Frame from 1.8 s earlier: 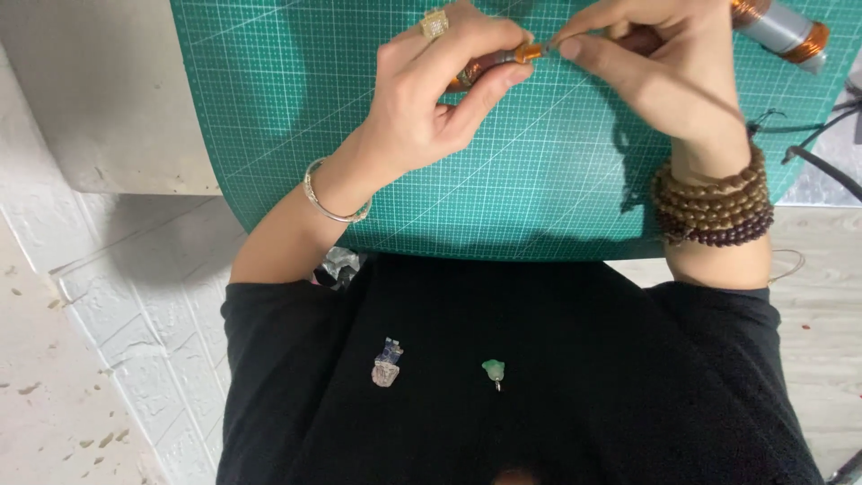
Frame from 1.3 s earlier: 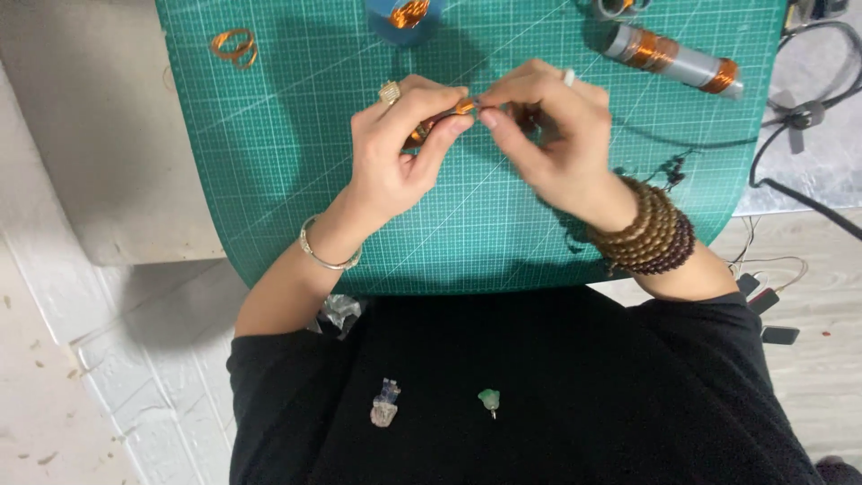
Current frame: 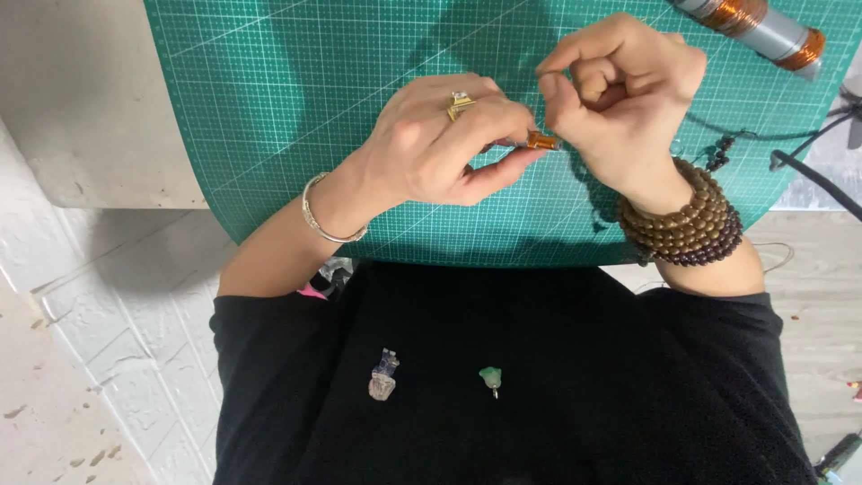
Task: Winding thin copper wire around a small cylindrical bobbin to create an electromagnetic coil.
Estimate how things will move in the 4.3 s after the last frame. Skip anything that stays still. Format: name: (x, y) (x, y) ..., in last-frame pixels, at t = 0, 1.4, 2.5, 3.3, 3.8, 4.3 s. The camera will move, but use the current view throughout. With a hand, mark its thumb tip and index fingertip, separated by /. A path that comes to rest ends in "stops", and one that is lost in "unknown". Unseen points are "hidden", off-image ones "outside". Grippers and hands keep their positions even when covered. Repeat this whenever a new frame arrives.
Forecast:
small copper-wound bobbin: (519, 139) (509, 129) (531, 118) (477, 64) (507, 111) (512, 174)
left hand: (540, 144)/(523, 131) (536, 128)/(535, 108) (530, 122)/(517, 110) (477, 67)/(471, 42) (517, 114)/(505, 88) (522, 186)/(509, 158)
right hand: (547, 66)/(551, 74) (555, 36)/(560, 45) (621, 37)/(636, 97) (616, 25)/(620, 55) (550, 101)/(554, 90) (514, 143)/(538, 148)

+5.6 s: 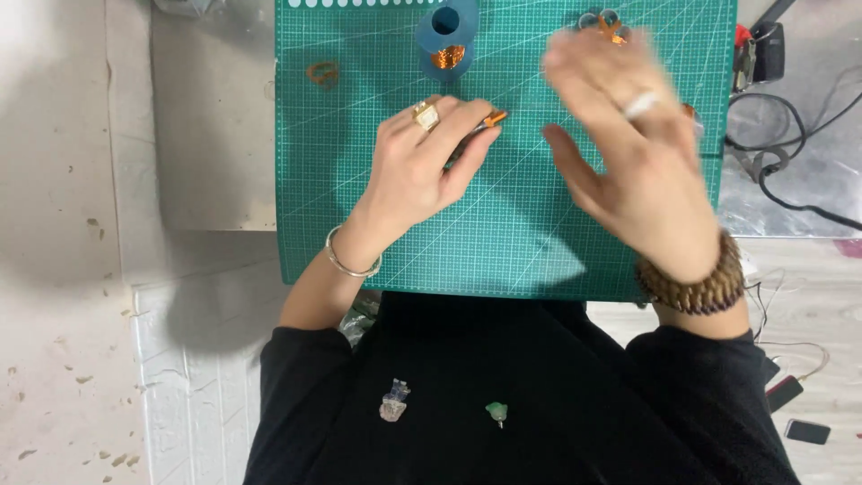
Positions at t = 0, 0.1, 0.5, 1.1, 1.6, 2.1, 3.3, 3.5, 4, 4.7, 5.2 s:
small copper-wound bobbin: (480, 127) (493, 121) (499, 70) (473, 29) (483, 92) (489, 94) (486, 95) (487, 94) (491, 92) stops
left hand: (493, 125)/(490, 111) (502, 117)/(498, 102) (510, 72)/(504, 53) (484, 27)/(491, 22) (489, 71)/(503, 41) (495, 80)/(504, 44) (481, 75)/(507, 59) (481, 73)/(509, 61) (487, 74)/(507, 56) (495, 88)/(507, 64) (508, 94)/(509, 67)
right hand: (552, 116)/(554, 52) (521, 111)/(516, 81) (521, 60)/(523, 58) (503, 28)/(493, 36) (501, 54)/(489, 63) (512, 60)/(502, 64) (509, 70)/(500, 76) (509, 70)/(502, 75) (515, 74)/(507, 77) (520, 71)/(509, 72) (520, 77)/(514, 78)

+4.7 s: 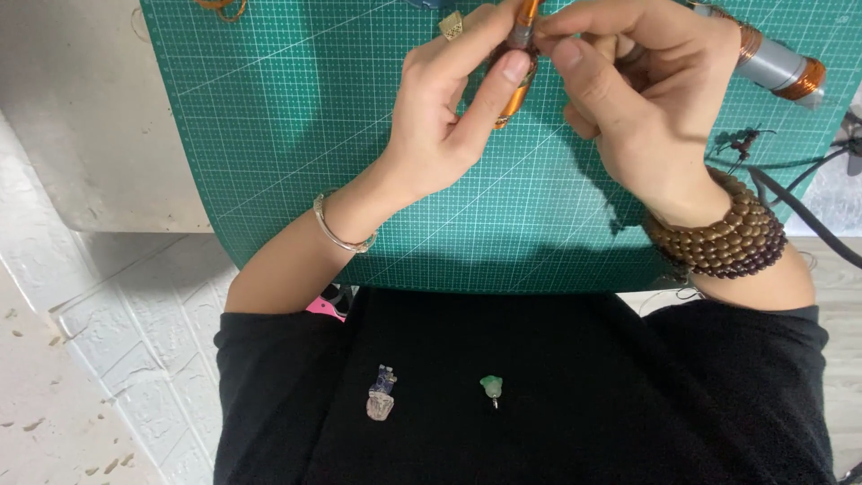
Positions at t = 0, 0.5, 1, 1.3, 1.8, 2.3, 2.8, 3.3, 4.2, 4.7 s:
small copper-wound bobbin: (517, 65) (517, 63) (501, 61) (513, 64) (503, 62) (501, 62) (513, 72) (516, 72) (505, 65) (497, 67)
left hand: (516, 59)/(540, 6) (537, 68)/(544, 15) (521, 65)/(550, 16) (498, 63)/(543, 41) (523, 68)/(533, 36) (518, 67)/(548, 35) (507, 61)/(549, 39) (509, 65)/(547, 27) (508, 73)/(538, 44) (515, 75)/(534, 38)
right hand: (567, 41)/(545, 31) (563, 45)/(550, 38) (551, 52)/(540, 43) (562, 53)/(547, 43) (567, 54)/(546, 46) (561, 57)/(546, 49) (558, 47)/(543, 50) (549, 68)/(531, 58) (547, 73)/(536, 52) (553, 71)/(530, 60)

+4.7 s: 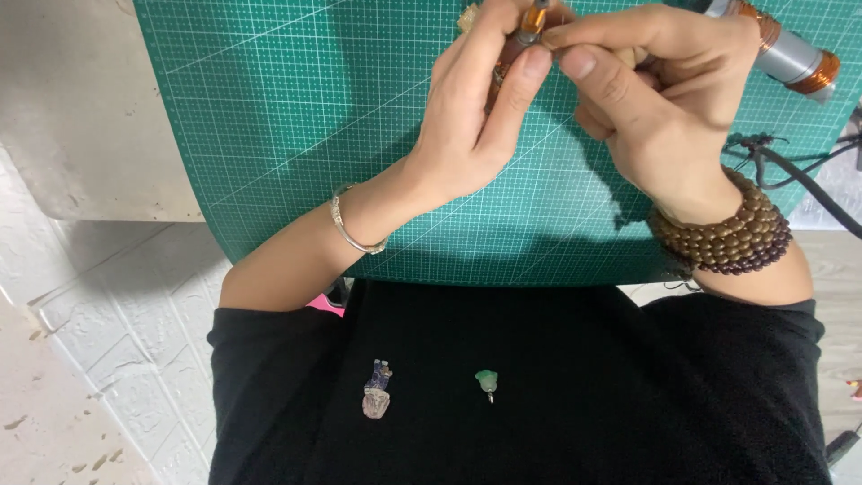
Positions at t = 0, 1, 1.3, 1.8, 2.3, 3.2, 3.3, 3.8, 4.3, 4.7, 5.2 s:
left hand: (539, 58)/(558, 18) (542, 60)/(563, 32) (545, 61)/(557, 36) (524, 63)/(545, 52) (501, 61)/(527, 73) (516, 57)/(556, 27) (520, 55)/(556, 26) (537, 53)/(539, 28) (538, 59)/(543, 29) (533, 58)/(549, 10) (533, 61)/(556, 16)
right hand: (579, 55)/(552, 42) (588, 46)/(573, 42) (578, 54)/(567, 47) (564, 58)/(555, 48) (546, 74)/(540, 59) (569, 60)/(554, 40) (570, 59)/(555, 39) (563, 72)/(554, 54) (554, 82)/(548, 65) (541, 82)/(539, 64) (543, 87)/(529, 70)

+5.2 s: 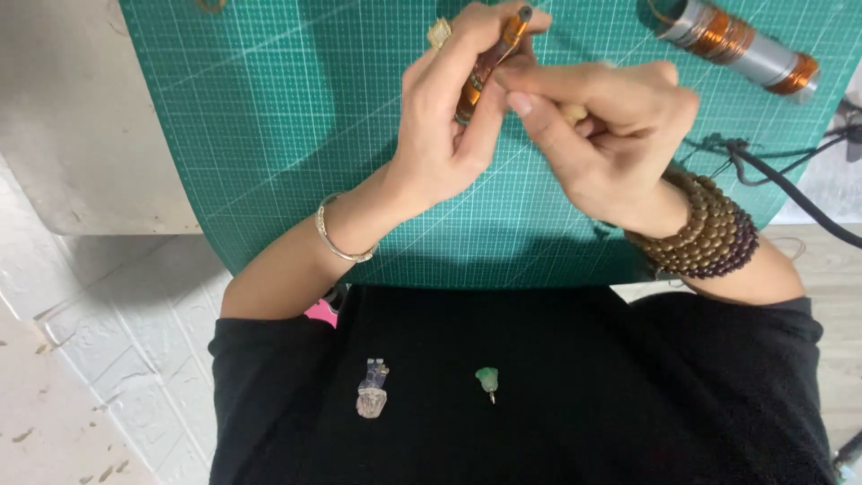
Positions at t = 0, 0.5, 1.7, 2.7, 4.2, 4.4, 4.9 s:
left hand: (510, 74)/(531, 29) (516, 80)/(538, 26) (501, 61)/outside (503, 64)/(533, 19) (516, 67)/(513, 35) (515, 66)/(532, 17) (500, 81)/(532, 48)
right hand: (521, 97)/(509, 81) (513, 101)/(501, 81) (517, 100)/(508, 74) (519, 101)/(516, 70) (533, 75)/(523, 65) (534, 78)/(525, 61) (541, 84)/(534, 71)

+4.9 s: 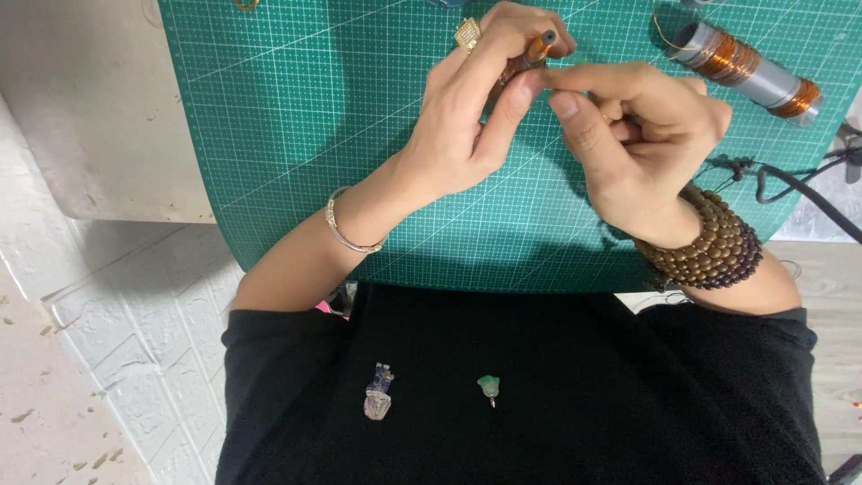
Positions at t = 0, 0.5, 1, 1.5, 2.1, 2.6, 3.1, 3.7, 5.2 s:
left hand: (526, 83)/(555, 54) (536, 83)/(559, 69) (538, 81)/(566, 51) (537, 75)/(571, 50) (524, 77)/(571, 62) (541, 71)/(557, 62) (545, 79)/(561, 56) (541, 56)/(562, 9) (509, 65)/(556, 33)
right hand: (562, 90)/(554, 78) (571, 96)/(560, 86) (563, 104)/(553, 93) (545, 104)/(539, 95) (544, 108)/(541, 91) (552, 99)/(550, 82) (555, 111)/(543, 88) (551, 86)/(538, 62) (547, 94)/(536, 67)

